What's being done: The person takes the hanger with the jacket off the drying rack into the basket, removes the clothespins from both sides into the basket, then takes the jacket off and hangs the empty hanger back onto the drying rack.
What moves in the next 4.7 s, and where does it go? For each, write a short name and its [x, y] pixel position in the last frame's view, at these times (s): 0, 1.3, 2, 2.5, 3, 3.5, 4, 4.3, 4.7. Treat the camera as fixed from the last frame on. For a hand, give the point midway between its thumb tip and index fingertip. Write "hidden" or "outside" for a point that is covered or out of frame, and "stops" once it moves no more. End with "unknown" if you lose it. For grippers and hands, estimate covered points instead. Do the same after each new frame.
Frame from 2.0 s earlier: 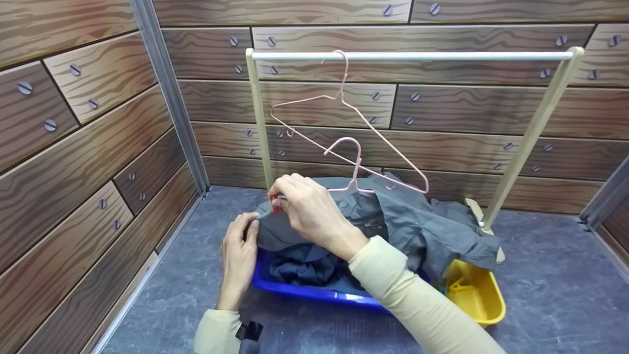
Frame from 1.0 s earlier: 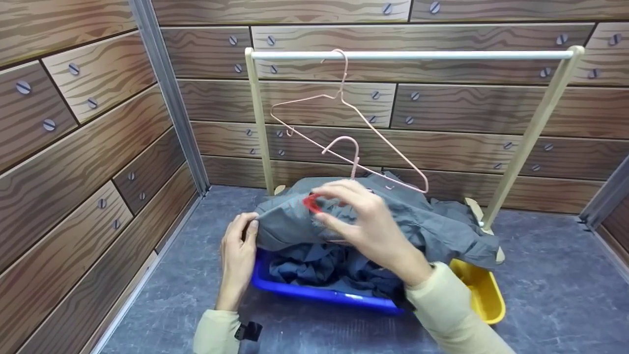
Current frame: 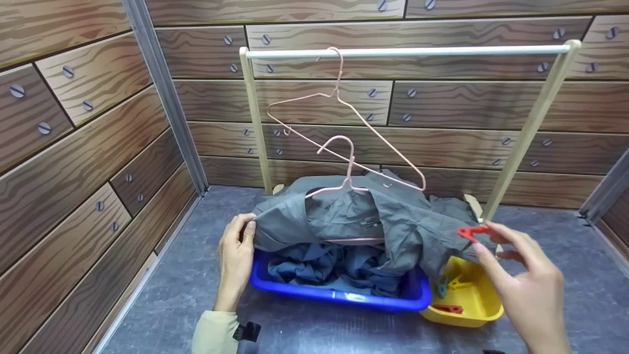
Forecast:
red clothespin: [471, 233] [458, 300] stops
pink wire hanger: [347, 203] [350, 203] [357, 206] [349, 209] [350, 212] [360, 216] [349, 210] [344, 210] [352, 208]
left hand: [268, 223] [269, 223] [280, 223] [290, 221] [296, 222] [304, 225] [295, 223] [290, 222] [289, 223]
right hand: [482, 235] [472, 237] [470, 231] [462, 232] [450, 229] [403, 228] [454, 228] [457, 232] [468, 230]

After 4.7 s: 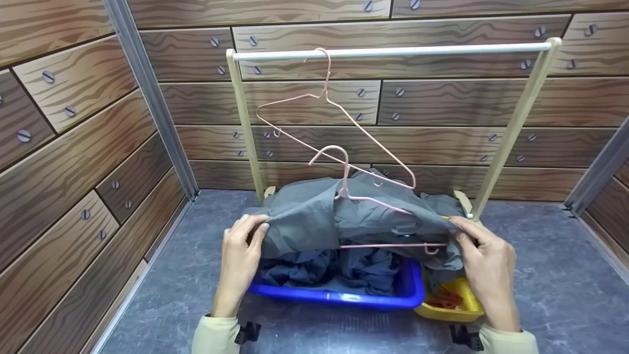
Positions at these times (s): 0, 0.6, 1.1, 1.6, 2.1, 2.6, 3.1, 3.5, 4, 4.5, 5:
pink wire hanger: [344, 208] [338, 201] [340, 203] [334, 201] [326, 200] [322, 200] [320, 196] [321, 197] [321, 199] [320, 193] [326, 195]
left hand: [281, 225] [262, 222] [260, 223] [256, 221] [252, 221] [252, 221] [251, 221] [251, 221] stops
right hand: [458, 226] [457, 221] [461, 222] [467, 224] [464, 227] [462, 227] [462, 222] [464, 223] [467, 227] [440, 233] [388, 252]

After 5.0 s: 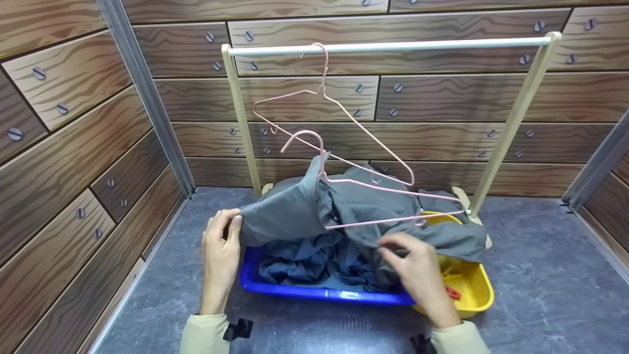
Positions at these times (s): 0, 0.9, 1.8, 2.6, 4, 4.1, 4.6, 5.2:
pink wire hanger: [324, 192] [337, 200] [363, 212] [373, 212] [391, 212] [391, 214] [390, 211] [401, 210]
grey jacket: [344, 213] [345, 222] [347, 225] stops
left hand: [253, 219] [264, 221] [267, 222] [258, 217] [285, 226] [282, 224] [309, 225] [304, 230]
right hand: [386, 249] [403, 237] [437, 228] [447, 229] [467, 229] [468, 229] [467, 228] [476, 227]

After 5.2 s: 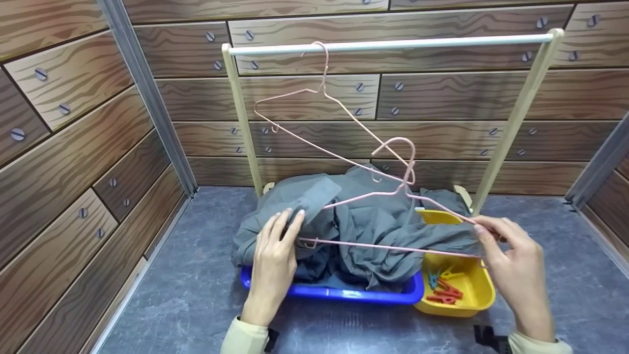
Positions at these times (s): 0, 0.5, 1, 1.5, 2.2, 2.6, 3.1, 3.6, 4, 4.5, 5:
pink wire hanger: [402, 208] [408, 210] [407, 208] [421, 200] [418, 199] [414, 200] [406, 203] [403, 204] stops
left hand: [305, 229] [299, 235] [288, 224] [294, 230] [324, 252] [309, 244] [263, 202] [253, 155] [254, 149] [259, 151] [260, 151]
right hand: [478, 226] [488, 227] [487, 228] [497, 225] [495, 223] [491, 224] [485, 226] [482, 226] stops

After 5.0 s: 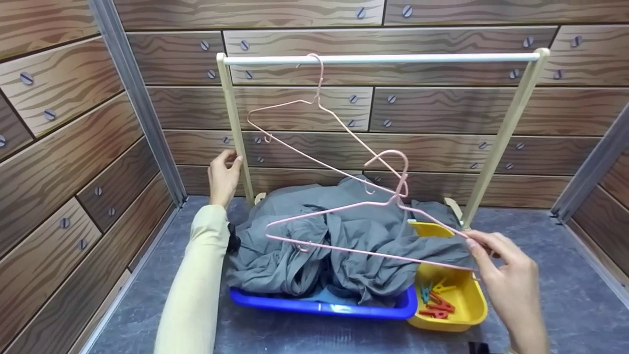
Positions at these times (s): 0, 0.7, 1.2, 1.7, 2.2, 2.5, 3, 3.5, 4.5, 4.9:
pink wire hanger: [392, 217] [484, 155] [511, 117] [463, 115] [448, 119] [438, 117] stops
left hand: [253, 161] [253, 161] [253, 160] [252, 159] [253, 160] [252, 160] [251, 162] [250, 164] [264, 247] [266, 250]
right hand: [471, 239] [571, 203] [588, 167] [537, 143] [522, 142] [505, 152] [501, 155] [492, 165] [418, 254] [403, 253]

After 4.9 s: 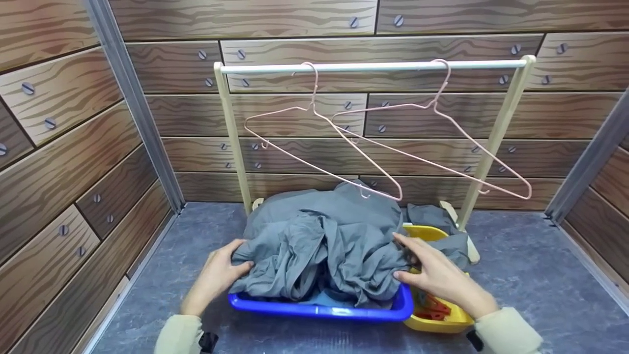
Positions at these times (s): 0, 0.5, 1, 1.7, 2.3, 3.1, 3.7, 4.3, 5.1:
left hand: [264, 255] [257, 255] [270, 235] [314, 252] [325, 282] [309, 300] [301, 302] [308, 295] [261, 236]
right hand: [399, 256] [401, 258] [390, 236] [357, 259] [352, 274] [368, 297] [385, 308] [367, 292] [424, 235]

